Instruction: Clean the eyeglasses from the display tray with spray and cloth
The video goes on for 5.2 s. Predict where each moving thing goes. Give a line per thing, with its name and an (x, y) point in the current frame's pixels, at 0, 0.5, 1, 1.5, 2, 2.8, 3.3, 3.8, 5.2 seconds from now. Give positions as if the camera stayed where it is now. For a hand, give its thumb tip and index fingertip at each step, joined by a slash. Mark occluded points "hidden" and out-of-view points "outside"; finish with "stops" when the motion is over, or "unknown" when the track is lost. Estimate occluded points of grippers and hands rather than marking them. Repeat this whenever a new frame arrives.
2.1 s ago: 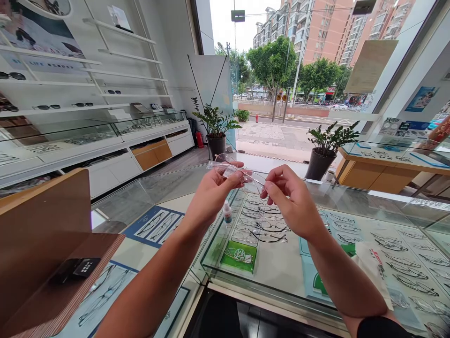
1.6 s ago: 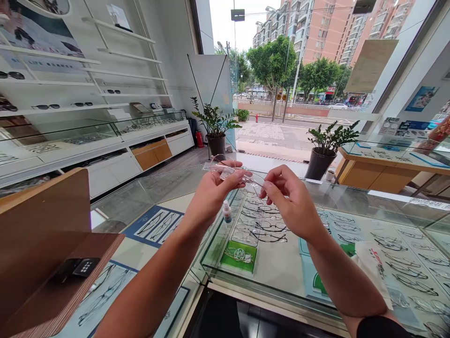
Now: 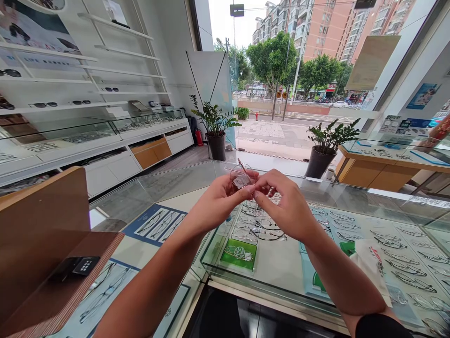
thin metal-framed eyeglasses: (244, 180) (253, 175) (253, 174) (253, 175) (253, 176) (255, 180) (255, 177) (254, 176) (259, 183)
left hand: (260, 187)/(262, 179) (256, 184)/(248, 182) (258, 186)/(255, 189) (259, 184)/(253, 183) (257, 183)/(251, 186) (257, 185)/(251, 189) (257, 183)/(252, 186) (256, 181)/(251, 184) (259, 184)/(258, 188)
right hand: (255, 193)/(254, 195) (259, 188)/(261, 191) (259, 188)/(258, 190) (256, 190)/(252, 183) (258, 190)/(256, 181) (256, 189)/(256, 190) (254, 189)/(255, 190) (260, 188)/(259, 191) (268, 177)/(272, 172)

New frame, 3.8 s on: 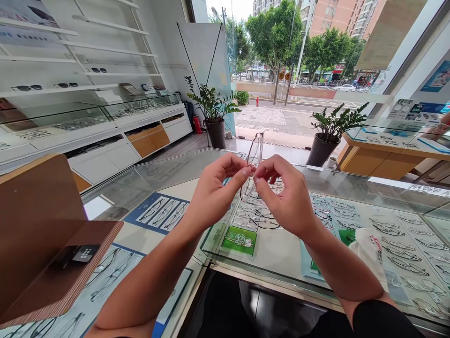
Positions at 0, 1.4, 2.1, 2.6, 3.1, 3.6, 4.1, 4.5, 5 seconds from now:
thin metal-framed eyeglasses: (252, 164) (258, 172) (262, 171) (260, 168) (253, 159) (244, 156) (247, 159) (262, 166) (234, 152)
left hand: (255, 170)/(249, 173) (258, 173)/(256, 178) (260, 176)/(258, 180) (257, 174)/(255, 177) (250, 166)/(246, 167) (243, 162)/(241, 166) (247, 165)/(245, 169) (261, 176)/(257, 177) (235, 155)/(231, 159)
right hand: (259, 178)/(257, 181) (268, 166)/(273, 160) (271, 170)/(278, 165) (267, 164)/(270, 170) (248, 186)/(249, 189) (301, 147)/(298, 147) (315, 146)/(312, 147) (265, 171)/(264, 173) (271, 165)/(274, 172)

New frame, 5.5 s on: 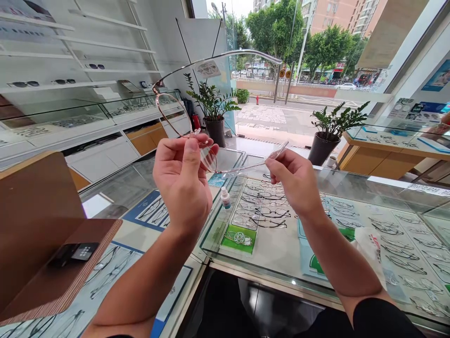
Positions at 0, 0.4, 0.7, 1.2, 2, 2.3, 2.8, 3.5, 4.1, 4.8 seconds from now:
thin metal-framed eyeglasses: (199, 136) (208, 138) (225, 147) (260, 164) (256, 160) (269, 156) (279, 153) (344, 276) (314, 311) (293, 312)
small white spray bottle: (226, 198) (226, 198) (226, 198) hidden hidden hidden hidden (234, 206) (247, 303) (264, 280)
left hand: (195, 141)/(192, 148) (210, 145)/(207, 151) (231, 155)/(227, 156) (260, 173)/(255, 173) (259, 174)/(255, 175) (253, 168)/(252, 169) (241, 182)/(245, 185) (246, 213)/(240, 209) (238, 262)/(247, 330) (282, 283)/(260, 290)
right hand: (266, 161)/(267, 167) (252, 180)/(255, 189) (247, 198)/(247, 197) (251, 191)/(251, 180) (251, 182)/(250, 172) (260, 171)/(259, 165) (273, 167)/(271, 163) (345, 293)/(324, 272) (310, 329)/(299, 309) (292, 328)/(280, 312)

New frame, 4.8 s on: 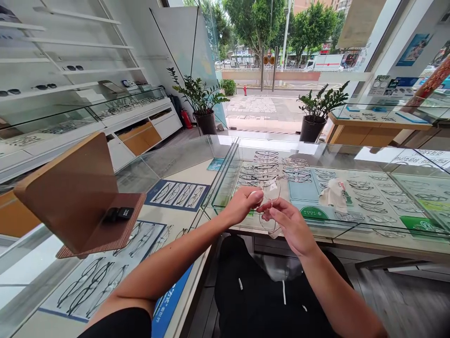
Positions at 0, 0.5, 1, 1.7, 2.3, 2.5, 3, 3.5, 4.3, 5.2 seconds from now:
thin metal-framed eyeglasses: (271, 205) (280, 205) (282, 205) (342, 212) (390, 238) (402, 248) (377, 239) (312, 217) (277, 201) (270, 198)
small white spray bottle: (255, 196) (258, 204) (241, 175) (233, 174) (228, 173) stops
cream cleaning cloth: (334, 195) (334, 195) (334, 195) (334, 195) (334, 195) (334, 195) (308, 209) (269, 212) (267, 212) (265, 212)
left hand: (264, 191)/(254, 206) (272, 203)/(254, 215) (248, 177)/(245, 181) unknown
right hand: (270, 208)/(265, 209) (282, 194)/(276, 196) (286, 194)/(279, 197) (356, 202)/(343, 201) (410, 227)/(392, 224) (416, 237)/(400, 234) (390, 230)/(376, 227) (310, 213)/(303, 214) (276, 199)/(272, 200) (274, 199)/(265, 198)

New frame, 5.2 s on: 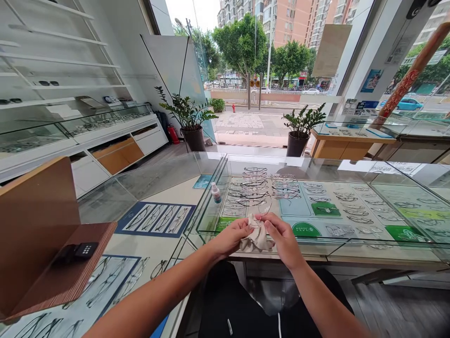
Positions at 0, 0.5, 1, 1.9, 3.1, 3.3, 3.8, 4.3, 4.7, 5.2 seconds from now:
thin metal-framed eyeglasses: (262, 221) (244, 219) (241, 220) (244, 221) (245, 224) (245, 223) (244, 223) (245, 220) (248, 219) (255, 216)
cream cleaning cloth: (257, 237) (248, 225) (246, 223) (249, 225) stops
left hand: (257, 228)/(261, 230) (243, 211)/(250, 217) (243, 214)/(252, 216) (243, 217)/(251, 220) (241, 234)/(248, 226) (243, 230)/(249, 222) (243, 223)/(251, 221) (245, 214)/(249, 222) (246, 216)/(252, 222) (252, 224)/(256, 223)
right hand: (265, 221)/(256, 220) (254, 233)/(250, 220) (254, 229)/(253, 232) (259, 231)/(261, 235) (261, 231)/(260, 232) (259, 230)/(259, 232) (257, 228)/(259, 233) (257, 229)/(257, 233) (259, 230)/(251, 219) (259, 228)/(251, 214)

